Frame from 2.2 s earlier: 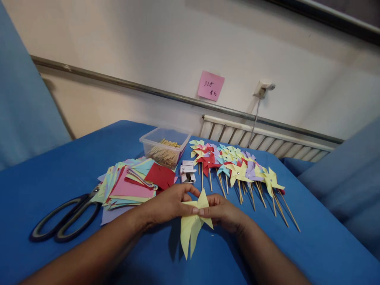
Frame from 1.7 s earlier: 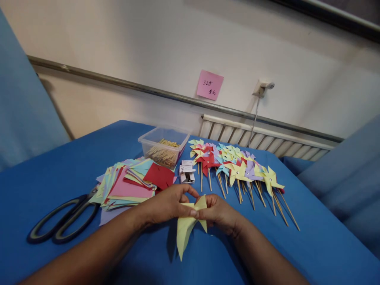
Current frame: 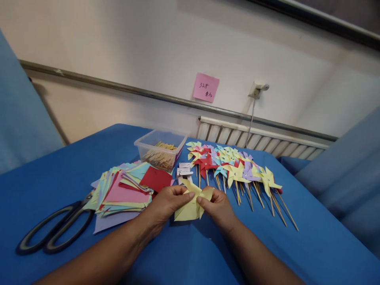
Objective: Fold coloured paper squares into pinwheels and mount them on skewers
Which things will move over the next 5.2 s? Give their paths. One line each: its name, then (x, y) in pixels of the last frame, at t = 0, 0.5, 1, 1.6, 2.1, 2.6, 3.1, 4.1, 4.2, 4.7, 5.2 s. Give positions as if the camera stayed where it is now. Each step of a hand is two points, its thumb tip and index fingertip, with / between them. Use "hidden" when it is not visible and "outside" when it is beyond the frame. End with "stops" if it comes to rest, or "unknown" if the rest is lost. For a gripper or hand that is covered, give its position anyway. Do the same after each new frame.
yellow paper pinwheel: (192, 201) (190, 197) (188, 197) (186, 199) (188, 201) (187, 203) (193, 203) (206, 189) (206, 189) (204, 194) (204, 196)
left hand: (197, 193)/(192, 200) (193, 189)/(188, 196) (196, 191)/(188, 198) (195, 195)/(190, 198) (196, 194)/(188, 200) (195, 198)/(196, 197) (195, 194)/(195, 199) (193, 197)/(196, 180) (193, 203)/(198, 185) (191, 217)/(202, 197) (192, 213)/(201, 202)
right hand: (196, 198)/(202, 202) (199, 198)/(199, 197) (194, 203)/(194, 205) (196, 204)/(196, 208) (197, 203)/(198, 205) (197, 204)/(198, 206) (209, 182)/(209, 192) (210, 188)/(203, 184) (209, 188)/(204, 184) (207, 193)/(200, 187) (205, 194)/(199, 189)

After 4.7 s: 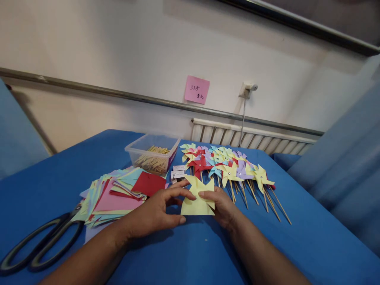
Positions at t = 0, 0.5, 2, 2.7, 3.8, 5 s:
yellow paper pinwheel: (198, 197) (197, 199) (195, 205) (196, 198) (194, 203) (193, 194)
left hand: (185, 221)/(195, 200) (185, 217)/(194, 205) (193, 214)/(190, 223) (191, 197)/(186, 202) (189, 199)/(183, 203) (188, 193)/(186, 186)
right hand: (200, 196)/(194, 190) (199, 197)/(193, 192) (193, 205)/(187, 195) (193, 197)/(192, 197) (188, 202)/(194, 208) (195, 193)/(192, 192)

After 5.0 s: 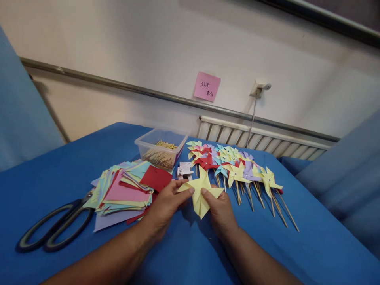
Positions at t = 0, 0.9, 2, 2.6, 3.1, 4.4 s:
yellow paper pinwheel: (200, 190) (185, 185) (191, 191) (194, 190) (194, 191) (184, 187)
left hand: (195, 189)/(193, 182) (184, 183)/(185, 181) (194, 191)/(190, 193) (196, 192)/(194, 193) (195, 193)/(193, 194) (184, 185)/(182, 185)
right hand: (202, 190)/(199, 188) (202, 195)/(203, 183) (195, 195)/(198, 200) (197, 193)/(201, 198) (196, 193)/(201, 200) (203, 199)/(202, 198)

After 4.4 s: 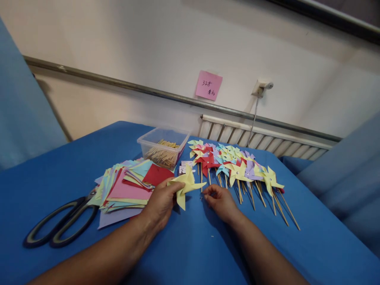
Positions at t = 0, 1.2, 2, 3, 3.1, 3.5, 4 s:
yellow paper pinwheel: (186, 185) (189, 188) (190, 187) (195, 187) stops
left hand: (187, 183)/(185, 183) (189, 186)/(189, 184) (191, 185)/(189, 183) (197, 191)/(193, 190) stops
right hand: (205, 197)/(203, 196) (202, 202)/(202, 204) (205, 202)/(203, 204) (200, 197)/(198, 198) stops

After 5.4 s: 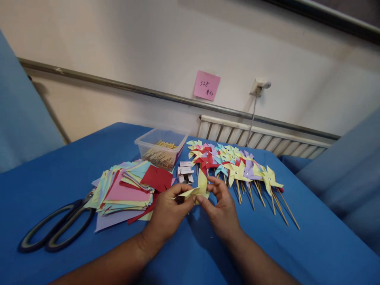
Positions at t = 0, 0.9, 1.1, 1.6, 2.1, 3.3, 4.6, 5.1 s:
yellow paper pinwheel: (199, 189) (198, 192) (199, 192) (201, 193) (198, 195) (189, 185) (200, 211) (200, 211)
left hand: (199, 196)/(196, 193) (195, 198)/(196, 196) (195, 199)/(196, 196) (196, 199)/(197, 197) (199, 197)/(193, 192) (191, 187)/(195, 187) (200, 213)/(197, 213) (198, 214)/(195, 216)
right hand: (199, 197)/(206, 182) (199, 199)/(199, 198) (198, 199)/(198, 198) (201, 199)/(200, 198) (200, 198)/(200, 199) (199, 214)/(187, 202) unknown

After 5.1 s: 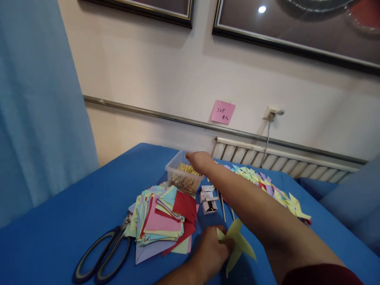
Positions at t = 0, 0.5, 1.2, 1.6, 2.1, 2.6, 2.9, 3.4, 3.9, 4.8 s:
yellow paper pinwheel: (236, 241) (226, 220) (225, 215) stops
wooden skewer: hidden (242, 229) (236, 240) (234, 239) (237, 247) (238, 248) (239, 248) (251, 248) (245, 247) (241, 249)
left hand: (234, 244)/(231, 245) (229, 217)/(227, 220) (227, 216)/(226, 219) (230, 217)/(228, 224) (230, 218)/(228, 226) (230, 219)/(227, 226) (229, 218)/(226, 226) (230, 217)/(227, 219) (226, 217)/(224, 226) (228, 219)/(225, 225)
right hand: (188, 159)/(188, 158) (251, 227)/(246, 228) (235, 234)/(231, 230) (233, 225)/(228, 227) (231, 229)/(229, 231) (231, 230)/(230, 234) (230, 228)/(230, 235) (245, 223)/(243, 240) (241, 247)/(231, 244) (234, 227)/(231, 232)

